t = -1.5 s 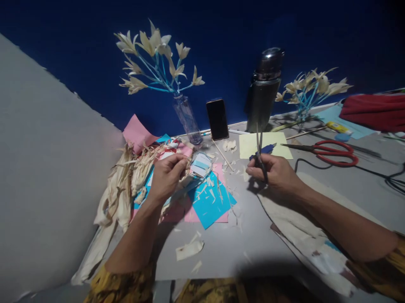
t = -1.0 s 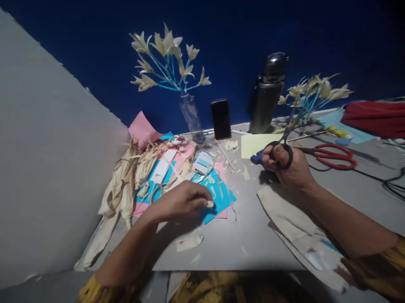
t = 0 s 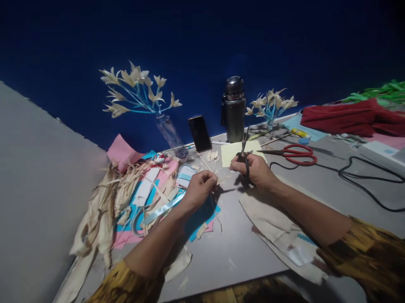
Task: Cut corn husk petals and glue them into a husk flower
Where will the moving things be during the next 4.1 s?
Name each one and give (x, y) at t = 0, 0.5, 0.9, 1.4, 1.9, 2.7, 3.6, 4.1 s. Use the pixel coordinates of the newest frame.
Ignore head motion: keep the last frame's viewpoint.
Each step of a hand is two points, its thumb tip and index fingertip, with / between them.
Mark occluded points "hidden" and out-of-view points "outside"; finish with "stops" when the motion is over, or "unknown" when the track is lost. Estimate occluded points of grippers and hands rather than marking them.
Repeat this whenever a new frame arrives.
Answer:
black-handled scissors: (243, 154) (233, 165) (235, 163) (232, 165) (232, 168) (229, 171) (231, 165) (235, 162)
small corn husk petal: (216, 175) (219, 184) (220, 183) (217, 185) (220, 191) (220, 196) (219, 190) (215, 185)
left hand: (217, 177)/(217, 184) (221, 184)/(217, 189) (218, 185)/(214, 197) (210, 192)/(218, 193) (219, 192)/(216, 195) (225, 196)/(219, 200) (219, 191)/(214, 197) (209, 189)/(214, 191)
right hand: (230, 165)/(234, 165) (224, 183)/(227, 178) (224, 182)/(228, 176) (220, 181)/(224, 180) (222, 190)/(224, 184) (220, 197)/(223, 189) (223, 184)/(222, 183) (222, 182)/(225, 180)

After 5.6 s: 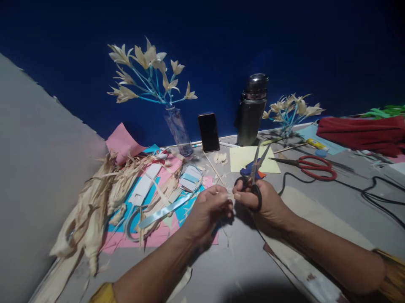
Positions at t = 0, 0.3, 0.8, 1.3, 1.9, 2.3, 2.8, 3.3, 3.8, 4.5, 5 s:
black-handled scissors: (252, 174) (255, 171) (232, 190) (226, 200) (226, 199) (236, 186) (253, 174) (242, 178) (226, 201) (225, 203) (247, 178)
small corn husk petal: (230, 195) (226, 190) (217, 187) (214, 186) (215, 188) (220, 189) (228, 194) (220, 191) (211, 185) (208, 184) (225, 195)
left hand: (227, 192)/(224, 195) (213, 185)/(210, 189) (223, 192)/(217, 196) (221, 195)/(219, 193) (222, 197)/(218, 197) (223, 199)/(218, 198) (222, 192)/(217, 197) (221, 192)/(217, 194) (212, 188)/(211, 190) (212, 189)/(210, 192) (228, 199)/(224, 201)
right hand: (233, 195)/(238, 191) (233, 191)/(239, 188) (226, 206)/(229, 212) (221, 221)/(236, 222) (223, 222)/(236, 227) (226, 207)/(231, 209) (233, 192)/(238, 188) (227, 198)/(232, 200) (219, 222)/(232, 232) (223, 227)/(239, 234) (229, 200)/(235, 193)

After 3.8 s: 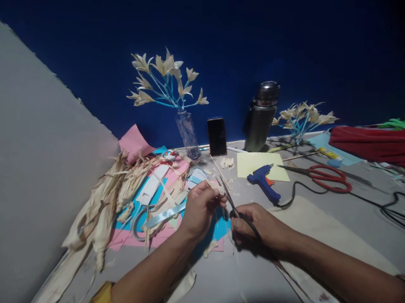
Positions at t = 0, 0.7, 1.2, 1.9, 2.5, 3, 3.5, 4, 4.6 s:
black-handled scissors: (233, 206) (232, 208) (256, 184) (266, 175) (256, 179) (253, 181) (262, 179) (264, 180) (235, 202)
small corn husk petal: (219, 189) (216, 188) (232, 200) (235, 194) (240, 198) (241, 206) (239, 198) (234, 197) (223, 193)
left hand: (220, 191)/(219, 193) (220, 193)/(218, 195) (236, 204)/(231, 205) (228, 197)/(232, 196) (237, 197)/(239, 202) (245, 207)/(238, 197) (239, 201)/(233, 204) (243, 205)/(238, 203) (227, 194)/(220, 200)
right hand: (226, 227)/(239, 239) (230, 232)/(246, 242) (237, 205)/(243, 199) (247, 190)/(252, 190) (244, 196)/(248, 191) (241, 202)/(245, 196) (243, 196)/(248, 191) (240, 199)/(246, 194) (230, 224)/(243, 229)

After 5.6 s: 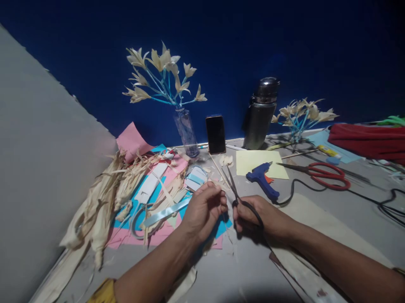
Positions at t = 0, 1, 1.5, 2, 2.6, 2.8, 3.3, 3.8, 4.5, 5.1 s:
black-handled scissors: (236, 194) (233, 203) (253, 181) (256, 180) (257, 180) (256, 180) (266, 174) (248, 187) (241, 198) (241, 202)
small corn husk petal: (221, 187) (217, 185) (233, 194) (242, 204) (242, 198) (240, 204) (243, 202) (228, 190) (224, 192) (222, 192)
left hand: (224, 189)/(216, 192) (220, 187)/(213, 192) (236, 201)/(229, 201) (249, 205)/(241, 210) (242, 200)/(236, 206) (245, 203)/(238, 207) (242, 200)/(235, 204) (225, 188)/(221, 192) (222, 190)/(216, 193) (221, 190)/(214, 193)
right hand: (234, 205)/(236, 222) (231, 224)/(248, 237) (236, 202)/(240, 196) (240, 203)/(243, 198) (240, 202)/(242, 192) (239, 205)/(243, 194) (249, 197)/(250, 191) (250, 209)/(247, 213) (252, 230)/(259, 233) (252, 232)/(266, 232)

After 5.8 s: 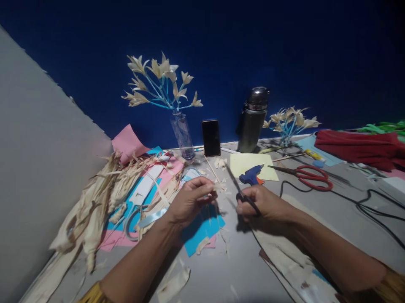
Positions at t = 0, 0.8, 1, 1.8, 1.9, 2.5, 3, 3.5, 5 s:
black-handled scissors: (239, 189) (250, 179) (252, 178) (245, 181) (246, 180) (253, 173) (261, 172) (241, 198) (231, 197)
small corn husk petal: (215, 190) (233, 195) (232, 199) (232, 199) (233, 200) (224, 189) (221, 160) (221, 163) (221, 163)
left hand: (215, 186)/(211, 190) (237, 203)/(229, 204) (236, 201)/(227, 204) (235, 204)/(229, 204) (236, 205)/(229, 205) (225, 189)/(216, 189) (217, 164)/(219, 164) (241, 204)/(246, 193) (176, 195)/(177, 197)
right hand: (235, 213)/(246, 214) (231, 198)/(237, 191) (234, 192)/(239, 187) (231, 200)/(236, 194) (231, 200)/(236, 195) (239, 186)/(242, 186) (244, 184)/(250, 183) (246, 221)/(241, 231) (229, 218)/(228, 212)

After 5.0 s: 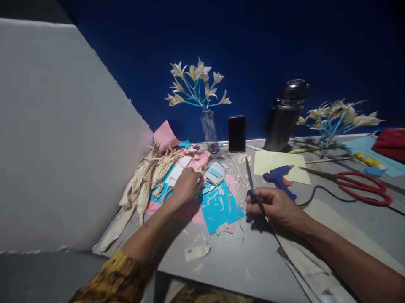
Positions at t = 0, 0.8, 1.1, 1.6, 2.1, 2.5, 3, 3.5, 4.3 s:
black-handled scissors: (252, 190) (261, 181) (262, 180) (259, 181) (262, 180) (274, 172) (274, 172) (274, 172) (268, 177)
wide corn husk strip: hidden (242, 190) (246, 193) (246, 191) (249, 198) (240, 188) (243, 192) (241, 192) (251, 201)
left hand: (201, 182)/(202, 184) (246, 189)/(235, 194) (247, 192)/(241, 200) (246, 192)/(240, 198) (255, 204)/(251, 204) (245, 194)/(241, 198) (246, 196)/(244, 199) (246, 195)/(242, 199) (240, 194)/(236, 198)
right hand: (248, 208)/(248, 204) (250, 201)/(250, 190) (251, 198)/(254, 192) (248, 201)/(252, 190) (251, 205)/(253, 196) (261, 195)/(260, 190) (264, 195)/(261, 191) (261, 193)/(260, 190) (254, 204)/(257, 197)

